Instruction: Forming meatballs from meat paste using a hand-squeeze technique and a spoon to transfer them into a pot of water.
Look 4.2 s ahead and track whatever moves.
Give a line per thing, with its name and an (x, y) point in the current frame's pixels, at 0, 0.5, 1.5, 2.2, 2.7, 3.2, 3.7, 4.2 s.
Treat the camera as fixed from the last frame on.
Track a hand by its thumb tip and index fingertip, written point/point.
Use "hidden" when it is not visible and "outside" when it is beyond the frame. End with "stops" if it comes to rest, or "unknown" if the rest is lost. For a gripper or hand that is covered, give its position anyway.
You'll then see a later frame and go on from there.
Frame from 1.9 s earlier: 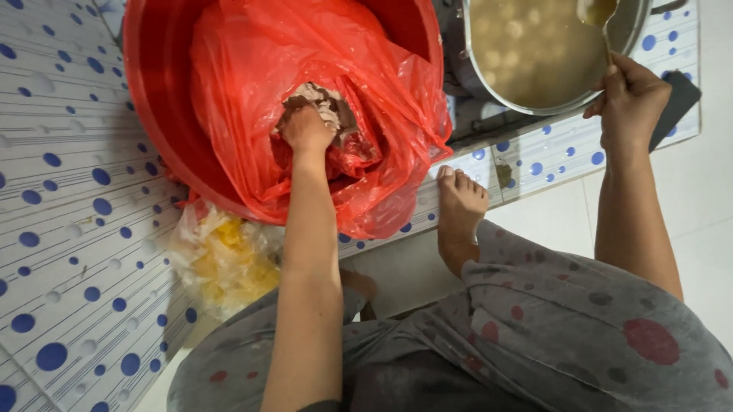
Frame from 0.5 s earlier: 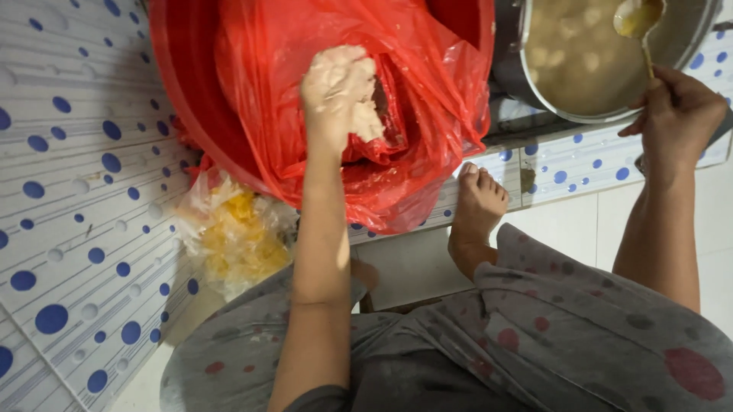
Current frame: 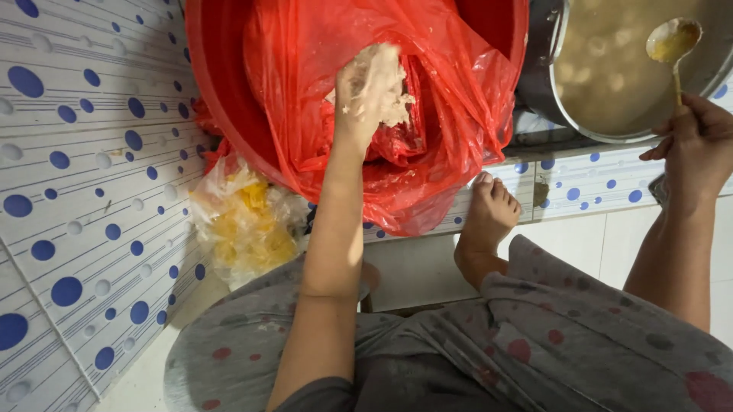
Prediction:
gold metal spoon: (676, 66) (670, 66) (543, 46) (454, 90) (668, 101) (706, 85) (679, 101) (678, 102)
pale pink meat paste: (384, 86) (383, 75) (398, 65) (357, 87) (379, 76) (383, 83) (381, 88) (393, 95)
pale meatball: hidden (378, 58) (398, 58) (429, 74) (656, 81) hidden hidden hidden
left hand: (387, 54)/(397, 66) (410, 69)/(395, 66) (437, 70)/(421, 42) (412, 81)/(413, 70) (381, 95)/(377, 78) (386, 95)/(373, 96) (365, 68)/(364, 51) (415, 84)/(405, 81)
right hand: (683, 112)/(678, 93) (682, 106)/(675, 91) (578, 104)/(572, 79) (488, 121)/(474, 112) (675, 133)/(672, 119) (704, 125)/(705, 109) (686, 128)/(683, 114) (686, 124)/(682, 109)

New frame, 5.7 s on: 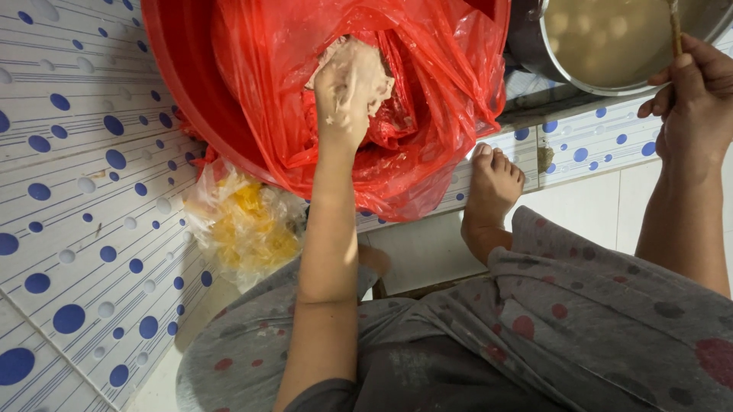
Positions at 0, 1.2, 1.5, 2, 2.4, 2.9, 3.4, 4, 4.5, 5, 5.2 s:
gold metal spoon: (675, 23) (417, 46) (407, 76) (634, 50) (707, 51) (676, 45) (666, 39) (664, 30) (665, 26) stops
pale pink meat paste: (357, 78) (376, 82) (328, 68) (355, 65) (349, 70) (362, 81) (370, 80) stops
pale meatball: hidden (365, 68) (376, 71) (615, 25) hidden hidden hidden hidden hidden hidden hidden
left hand: (378, 56)/(373, 66) (402, 68)/(389, 68) (385, 75)/(384, 66) (369, 80)/(364, 82) (337, 89)/(332, 94) (362, 63)/(365, 62) (397, 68)/(382, 69) (377, 68)/(362, 62) (376, 67)/(375, 57) (394, 58)/(383, 45) (394, 69)/(379, 64)
right hand: (688, 54)/(683, 34) (485, 110)/(463, 65) (458, 121)/(440, 96) (642, 96)/(640, 85) (705, 90)/(707, 72) (681, 84)/(678, 67) (676, 83)/(674, 63) (673, 70)/(670, 54) (676, 65)/(671, 49) stops

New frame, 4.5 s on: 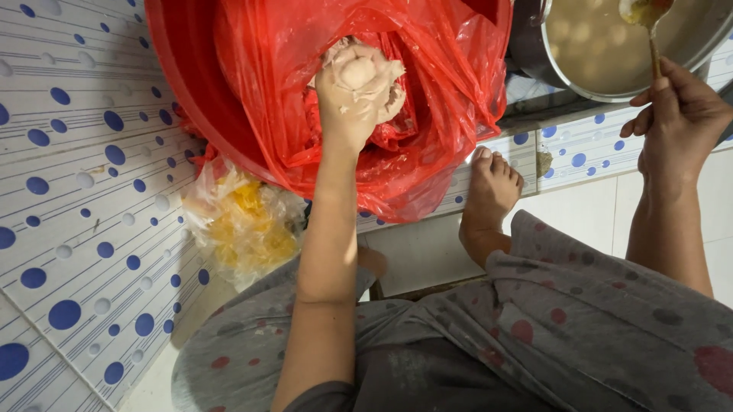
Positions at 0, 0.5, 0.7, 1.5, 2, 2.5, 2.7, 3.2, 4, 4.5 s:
gold metal spoon: (652, 37) (650, 37) (652, 35) (619, 26) (431, 52) (424, 95) (465, 92) (670, 57) (670, 49) (669, 42)
pale pink meat paste: (366, 78) (365, 75) (363, 79) (359, 69) (379, 84) (348, 67) (348, 67) (345, 67) (359, 76) (365, 75)
pale meatball: (356, 73) (353, 78) (351, 80) (364, 64) (379, 74) (395, 84) (438, 76) hidden hidden hidden
left hand: (371, 70)/(370, 60) (388, 61)/(378, 48) (388, 72)/(374, 67) (396, 73)/(377, 55) (415, 80)/(399, 72) (391, 92)/(393, 83) (387, 78)/(378, 64) (339, 93)/(336, 76) (367, 57)/(361, 46) (358, 54)/(373, 71)
right hand: (662, 74)/(657, 59) (660, 73)/(654, 59) (662, 73)/(657, 57) (635, 76)/(632, 55) (497, 123)/(478, 77) (469, 129)/(452, 111) (512, 124)/(499, 112) (673, 97)/(675, 79) (679, 85)/(678, 68) (680, 80)/(677, 63)

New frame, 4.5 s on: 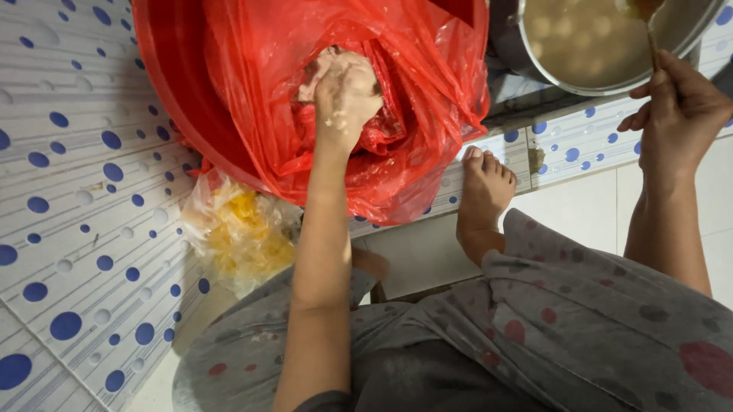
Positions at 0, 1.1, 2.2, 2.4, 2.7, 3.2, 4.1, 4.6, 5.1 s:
gold metal spoon: (649, 29) (640, 27) (517, 26) (422, 57) (400, 71) (525, 57) (435, 120) (487, 89) (493, 74)
pale pink meat paste: (344, 78) (355, 89) (364, 77) (375, 86) (370, 94) (343, 63) (385, 72) (333, 79) (345, 73)
pale meatball: hidden (354, 84) (368, 75) (374, 79) (361, 80) (502, 36) hidden hidden hidden
left hand: (337, 57)/(353, 73) (382, 83)/(372, 75) (406, 79)/(387, 48) (407, 86)/(387, 71) (394, 77)/(385, 77) (380, 75)/(370, 85) (417, 87)/(411, 68) (353, 65)/(336, 66) (378, 64)/(372, 53)
right hand: (662, 67)/(658, 49) (653, 67)/(648, 52) (563, 91)/(553, 66) (483, 122)/(468, 81) (463, 128)/(440, 90) (557, 101)/(547, 89) (478, 140)/(460, 130) (523, 126)/(511, 108) (535, 111)/(522, 95)

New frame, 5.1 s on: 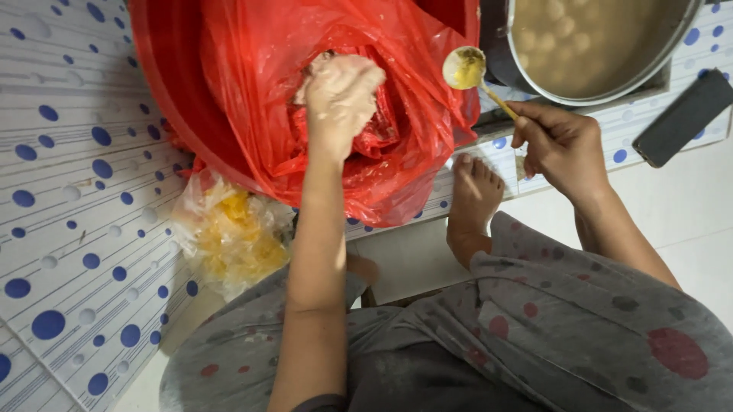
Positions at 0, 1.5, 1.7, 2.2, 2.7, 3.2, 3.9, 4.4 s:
gold metal spoon: (482, 87) (489, 83) (489, 84) (427, 70) (408, 105) (615, 55) (447, 133) (490, 89)
pale pink meat paste: (341, 82) (349, 91) (345, 85) (365, 98) (330, 87) (341, 77) (401, 87) (347, 93)
pale meatball: hidden (348, 89) (349, 79) (366, 93) (381, 100) (598, 39) hidden hidden
left hand: (373, 75)/(367, 64) (380, 89)/(365, 81) (380, 83)/(363, 83) (401, 94)/(385, 91) (385, 104)/(382, 108) (377, 89)/(366, 99) (431, 109)/(436, 88) (368, 82)/(354, 74)
right hand: (522, 122)/(510, 107) (529, 118)/(517, 105) (528, 118)/(517, 104) (488, 125)/(468, 91) (459, 141)/(442, 118) (622, 93)/(621, 80) (484, 150)/(468, 142) (529, 121)/(518, 106)

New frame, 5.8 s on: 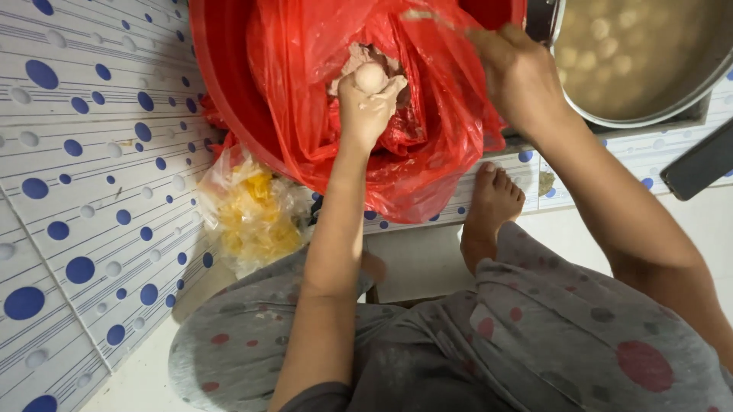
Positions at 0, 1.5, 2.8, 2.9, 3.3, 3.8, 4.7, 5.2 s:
gold metal spoon: (441, 21) (445, 84) (481, 152) (480, 151) (466, 127) (438, 110) hidden hidden
pale pink meat paste: (372, 78) (396, 93) (458, 101) (466, 100) (410, 92) (406, 95) (401, 85) (412, 75)
pale meatball: (370, 78) (404, 85) hidden hidden hidden hidden hidden hidden
left hand: (401, 81)/(387, 73) (440, 88)/(432, 85) (478, 112)/(482, 100) (485, 118)/(502, 107) (397, 60)/(411, 86) (370, 70)/(396, 80) (411, 64)/(410, 67) (461, 69)/(426, 94)
right hand: (490, 56)/(472, 30) (504, 141)/(484, 103) (519, 168)/(506, 160) (511, 162)/(499, 157) (506, 156)/(493, 141) (481, 149)/(463, 117) unknown

